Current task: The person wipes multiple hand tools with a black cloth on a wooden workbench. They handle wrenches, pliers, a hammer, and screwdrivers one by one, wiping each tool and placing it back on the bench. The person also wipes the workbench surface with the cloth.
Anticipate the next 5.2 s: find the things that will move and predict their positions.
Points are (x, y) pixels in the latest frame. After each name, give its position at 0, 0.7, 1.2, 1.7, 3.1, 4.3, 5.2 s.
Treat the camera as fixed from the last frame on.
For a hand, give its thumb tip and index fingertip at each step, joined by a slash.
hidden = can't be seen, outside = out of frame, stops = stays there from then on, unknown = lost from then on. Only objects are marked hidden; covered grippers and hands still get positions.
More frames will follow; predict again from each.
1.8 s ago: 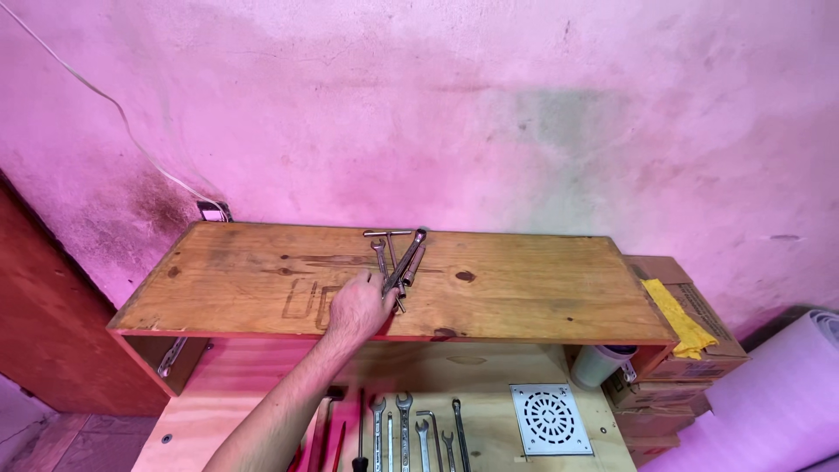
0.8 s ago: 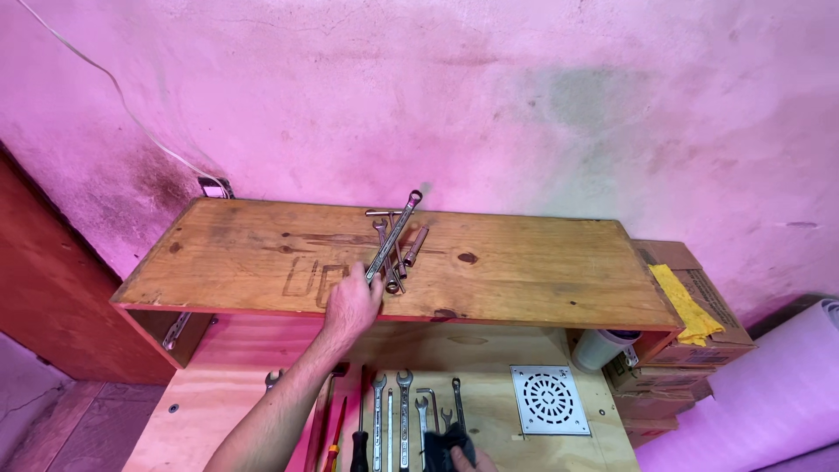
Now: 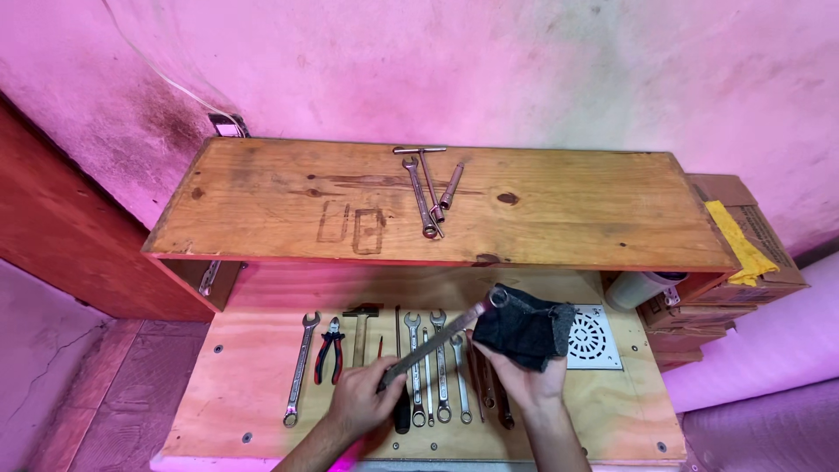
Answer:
black cloth: (524, 328) (414, 436) (428, 408) (418, 402) (389, 409) (382, 447) (506, 401)
long double ring wrench: (439, 338) (352, 404) (360, 399) (368, 414) (401, 398) (355, 412) (436, 400)
left hand: (403, 377)/(401, 363) (327, 361)/(296, 379) (323, 374)/(304, 394) (343, 432)/(327, 438) (350, 413)/(362, 421) (331, 401)/(331, 393) (370, 398)/(372, 407)
right hand: (559, 314)/(508, 291) (408, 428)/(407, 425) (425, 405)/(429, 403) (410, 399)/(423, 398) (398, 386)/(387, 388) (374, 440)/(393, 438) (508, 390)/(511, 381)

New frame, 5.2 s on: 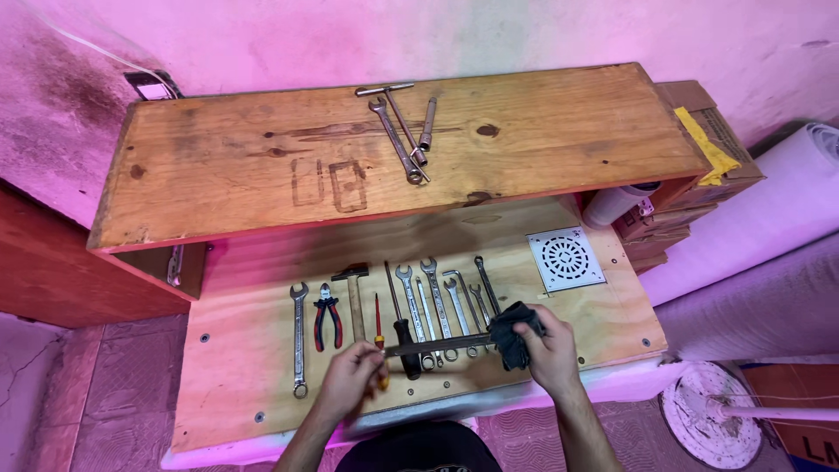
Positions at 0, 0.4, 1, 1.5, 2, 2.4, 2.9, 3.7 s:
black cloth: (514, 333) (532, 338) (510, 377) (528, 345) (526, 336) (522, 348) (521, 351) (537, 373)
long double ring wrench: (446, 345) (462, 338) (487, 301) (515, 289) (508, 288) (509, 289) (510, 292) (510, 297)
left hand: (379, 356)/(383, 364) (412, 339)/(407, 338) (506, 305)/(479, 272) (530, 298)/(513, 275) (525, 290)/(503, 270) (526, 299)/(507, 273) stops
right hand: (515, 322)/(515, 313) (535, 326)/(532, 319) (514, 365)/(500, 358) (536, 329)/(524, 339) (533, 319)/(522, 331) (529, 334)/(514, 344) (531, 338)/(515, 352) (541, 357)/(542, 375)

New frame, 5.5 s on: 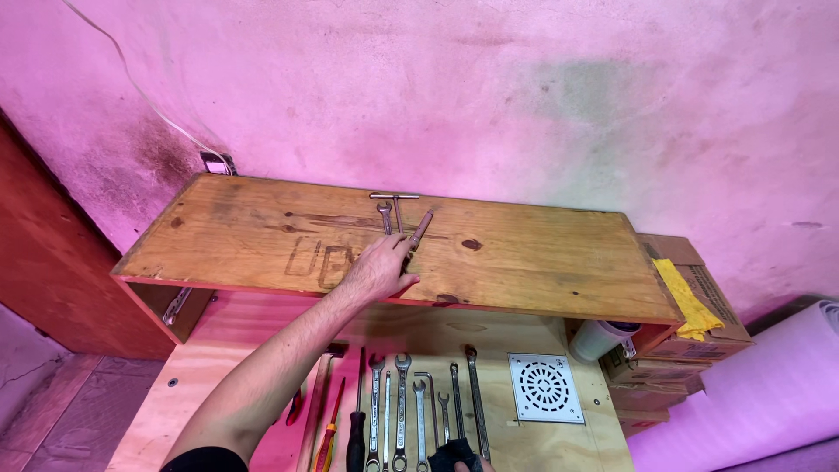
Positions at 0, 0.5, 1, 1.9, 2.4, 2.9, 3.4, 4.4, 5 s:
black cloth: hidden outside outside (363, 447) outside outside outside outside (441, 469)
small hex key: hidden hidden hidden hidden hidden hidden outside (398, 468) (424, 453)
left hand: (416, 278)/(411, 245) (422, 278)/(412, 245) (419, 280)/(414, 244) (358, 465)/(362, 417) outside outside outside (400, 455)/(400, 454) outside

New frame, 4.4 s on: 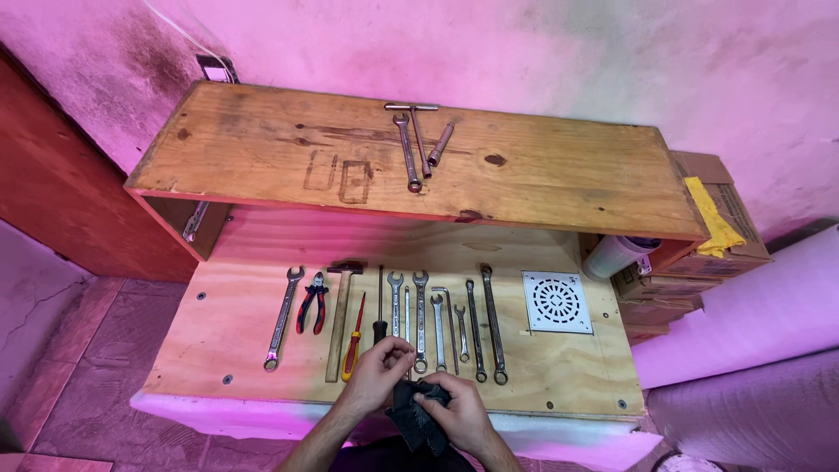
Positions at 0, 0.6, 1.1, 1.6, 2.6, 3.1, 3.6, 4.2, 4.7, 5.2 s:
black cloth: (417, 417) (451, 368) (439, 363) (433, 386) (375, 399) (327, 394) (339, 402) (335, 402) (359, 385) (398, 336)
small hex key: (412, 366) (435, 355) (422, 351) (408, 346) (364, 347) (320, 359) (268, 300) (280, 305) stops
left hand: (413, 356)/(413, 355) (427, 372)/(428, 376) (415, 365)/(412, 369) (417, 348)/(420, 338) (353, 339)/(358, 336) (329, 350)/(327, 343) (271, 307)/(272, 306) (284, 308)/(280, 308) (280, 303)/(278, 298) (390, 340)/(386, 328)
right hand: (416, 395)/(419, 388) (456, 355)/(453, 340) (453, 342)/(443, 335) (433, 358)/(431, 362) (375, 372)/(375, 376) (322, 374)/(335, 378) (338, 380)/(343, 384) (335, 379)/(342, 383) (364, 369)/(368, 364) (410, 343)/(420, 323)

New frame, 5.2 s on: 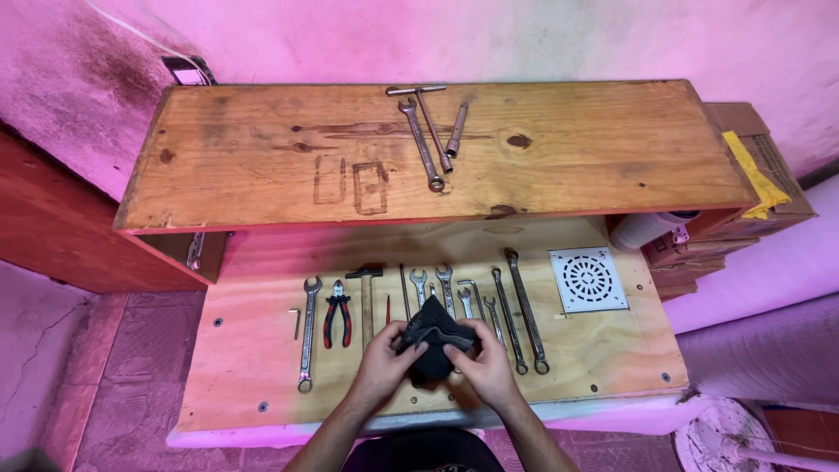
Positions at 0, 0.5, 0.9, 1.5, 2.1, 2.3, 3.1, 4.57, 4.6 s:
black cloth: (434, 341) (437, 354) (424, 373) (420, 360) (408, 337) (428, 333) (491, 359) (488, 352) (489, 351)
metal socket extension bar: (458, 130) (458, 130) (458, 130) (462, 132) (470, 253) (448, 333) (508, 348) (488, 325) (489, 322)
left hand: (426, 346)/(419, 333) (439, 347)/(428, 326) (418, 363)/(413, 347) (407, 360)/(415, 344) (385, 334)/(401, 318) (379, 323)/(423, 303) (482, 376)/(484, 334) (458, 321)/(469, 305) (463, 321)/(469, 303)
right hand: (448, 347)/(455, 324) (452, 341)/(469, 351) (440, 276)/(448, 270) (435, 147)/(456, 138) (492, 279)/(479, 256) (473, 344)/(461, 333) (533, 347)/(525, 334) (514, 330)/(510, 332) (516, 326)/(513, 330)

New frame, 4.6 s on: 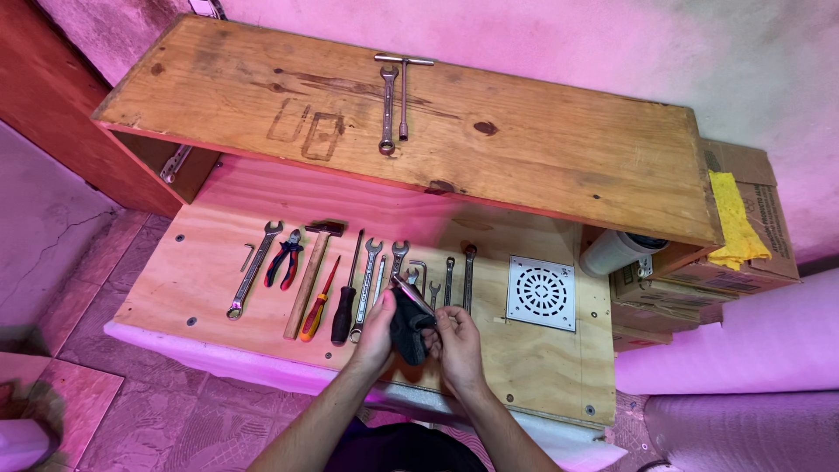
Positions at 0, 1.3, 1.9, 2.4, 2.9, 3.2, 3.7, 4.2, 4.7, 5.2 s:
black cloth: (408, 328) (391, 277) (346, 292) (327, 323) (225, 309) (215, 321) (214, 322) (220, 318) (271, 291) (351, 281)
metal socket extension bar: (416, 300) (438, 283) (371, 285) (318, 275) (256, 264) (224, 258) (214, 250) stops
left hand: (387, 290)/(405, 279) (417, 269)/(406, 249) (360, 264)/(358, 271) (314, 280)/(326, 292) (233, 292)/(228, 291) (222, 300)/(218, 302) (222, 303)/(219, 305) (228, 298)/(220, 304) (278, 291)/(282, 263) (334, 281)/(346, 262)
right hand: (440, 310)/(438, 315) (452, 291)/(458, 280) (387, 285)/(391, 293) (312, 289)/(328, 277) (250, 274)/(272, 268) (220, 261)/(241, 260) (212, 259)/(237, 246) (208, 271)/(229, 274) (269, 273)/(283, 267) (356, 277)/(370, 279)

